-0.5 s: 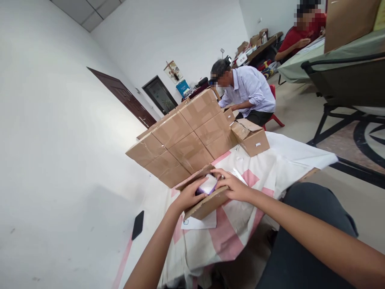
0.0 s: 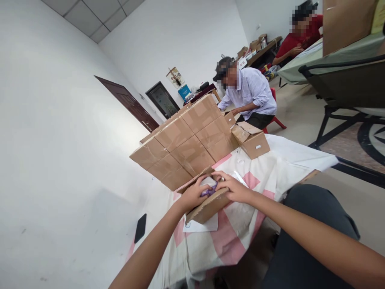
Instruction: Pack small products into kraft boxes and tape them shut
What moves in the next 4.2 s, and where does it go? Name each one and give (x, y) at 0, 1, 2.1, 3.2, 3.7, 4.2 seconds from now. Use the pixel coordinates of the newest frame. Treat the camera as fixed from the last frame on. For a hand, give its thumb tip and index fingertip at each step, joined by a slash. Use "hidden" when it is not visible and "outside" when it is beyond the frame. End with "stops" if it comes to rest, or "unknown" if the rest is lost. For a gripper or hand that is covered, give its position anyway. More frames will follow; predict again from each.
purple tissue pack: (208, 187) (202, 195) (202, 195) (202, 195) (202, 195) hidden
left hand: (207, 197)/(212, 193) (197, 200)/(197, 206) (184, 197)/(193, 201) (176, 194)/(186, 196) (170, 199)/(180, 189) (188, 192)/(181, 182)
right hand: (225, 193)/(216, 195) (217, 193)/(213, 190) (224, 199)/(214, 193) (213, 211)/(214, 195) (216, 200)/(209, 185) (216, 182)/(217, 169)

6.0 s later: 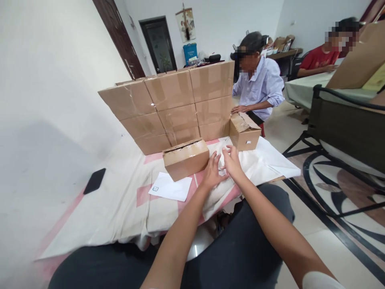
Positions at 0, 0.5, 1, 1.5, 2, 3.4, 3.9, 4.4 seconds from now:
left hand: (228, 175)/(220, 155) (225, 171)/(216, 152) (225, 170)/(217, 152) (219, 171)/(217, 153) (217, 170)/(216, 152) (223, 173)/(215, 155) (223, 177)/(217, 158) (222, 177)/(215, 157)
right hand: (223, 148)/(225, 144) (223, 157)/(226, 151) (223, 168)/(225, 168) (220, 171)/(224, 175) (218, 171)/(223, 175) (225, 169)/(226, 172) (219, 169)/(224, 168) (221, 171)/(227, 167)

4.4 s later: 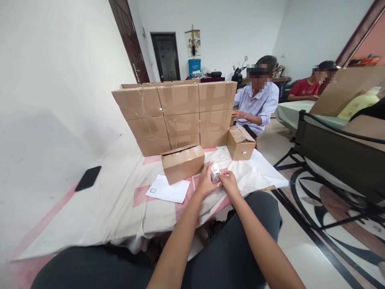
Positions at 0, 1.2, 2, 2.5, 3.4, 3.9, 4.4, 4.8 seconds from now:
left hand: (219, 182)/(214, 164) (219, 181)/(215, 164) (219, 181)/(210, 162) (220, 180)/(211, 162) (220, 178)/(214, 164) (223, 181)/(212, 163) (210, 169)/(208, 163) (213, 174)/(216, 175)
right hand: (219, 177)/(224, 174) (221, 178)/(224, 173) (219, 181)/(224, 179) (221, 180)/(224, 184) (220, 186)/(224, 190) (221, 187)/(225, 191) (221, 184)/(225, 187) (215, 178)/(217, 180)

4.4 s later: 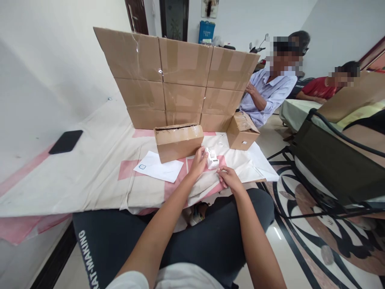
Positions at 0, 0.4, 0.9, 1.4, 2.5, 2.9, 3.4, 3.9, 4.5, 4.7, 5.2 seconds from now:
long kraft box: (179, 142) (179, 142) (179, 142) (179, 142) (171, 148) (172, 147) stops
strip of clear tape: (213, 166) (211, 161) (203, 162) (186, 145) (184, 133) (185, 130) (186, 130) (184, 134) (181, 134) (179, 134) (175, 136)
left hand: (207, 153)/(206, 147) (211, 158)/(213, 160) (204, 162)/(208, 162) (169, 149)/(173, 148) unknown
right hand: (216, 170)/(219, 173) (213, 163)/(214, 165) (202, 167)/(203, 170) (203, 152)/(202, 145) (189, 140)/(186, 133) (192, 139)/(185, 132) (193, 137)/(185, 132) stops

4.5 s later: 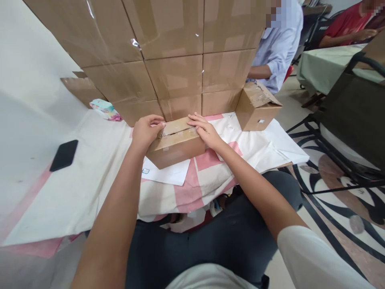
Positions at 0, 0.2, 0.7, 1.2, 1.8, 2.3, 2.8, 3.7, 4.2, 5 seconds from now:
long kraft box: (177, 141) (176, 142) (175, 141) (176, 141) (176, 141) (176, 141) (175, 139) (178, 132) stops
strip of clear tape: (178, 132) (177, 131) (176, 131) (177, 131) (177, 131) (177, 131) (180, 121) stops
white backing sheet: (167, 172) (167, 172) (167, 172) (167, 172) (167, 172) (167, 172) (167, 172) (161, 168) (151, 181) (160, 178)
blue-bordered sticker: (146, 170) (146, 170) (146, 170) (146, 170) (146, 170) (146, 170) (146, 170) (144, 172) (126, 179) (132, 176)
left hand: (164, 126)/(163, 121) (161, 124)/(162, 122) (162, 124)/(159, 117) (164, 123)/(162, 126) (163, 123)/(162, 126) (165, 125)/(164, 127) (136, 142)/(137, 145) (146, 174)/(140, 168) (132, 178)/(127, 181) (126, 173)/(125, 171)
right hand: (194, 126)/(186, 124) (193, 127)/(186, 124) (193, 126)/(185, 125) (193, 126)/(187, 125) (194, 128)/(186, 125) (194, 127)/(187, 124) (198, 126)/(189, 123) (197, 126)/(195, 118) (178, 176)/(173, 166) (176, 185)/(173, 189)

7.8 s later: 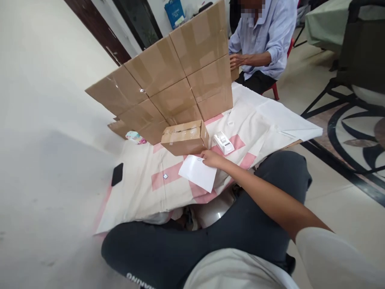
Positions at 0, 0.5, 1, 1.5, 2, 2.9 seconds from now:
white backing sheet: (198, 173) (198, 172) (195, 175) (188, 185) (190, 188) (187, 177)
small pale outlined sticker: (199, 160) (199, 159) (192, 162) (184, 175) (186, 173) (163, 168)
right hand: (206, 164)/(201, 161) (206, 163)/(200, 159) (197, 165)/(194, 165) (185, 175)/(183, 177) (187, 175)/(186, 177) (190, 166)/(188, 162)

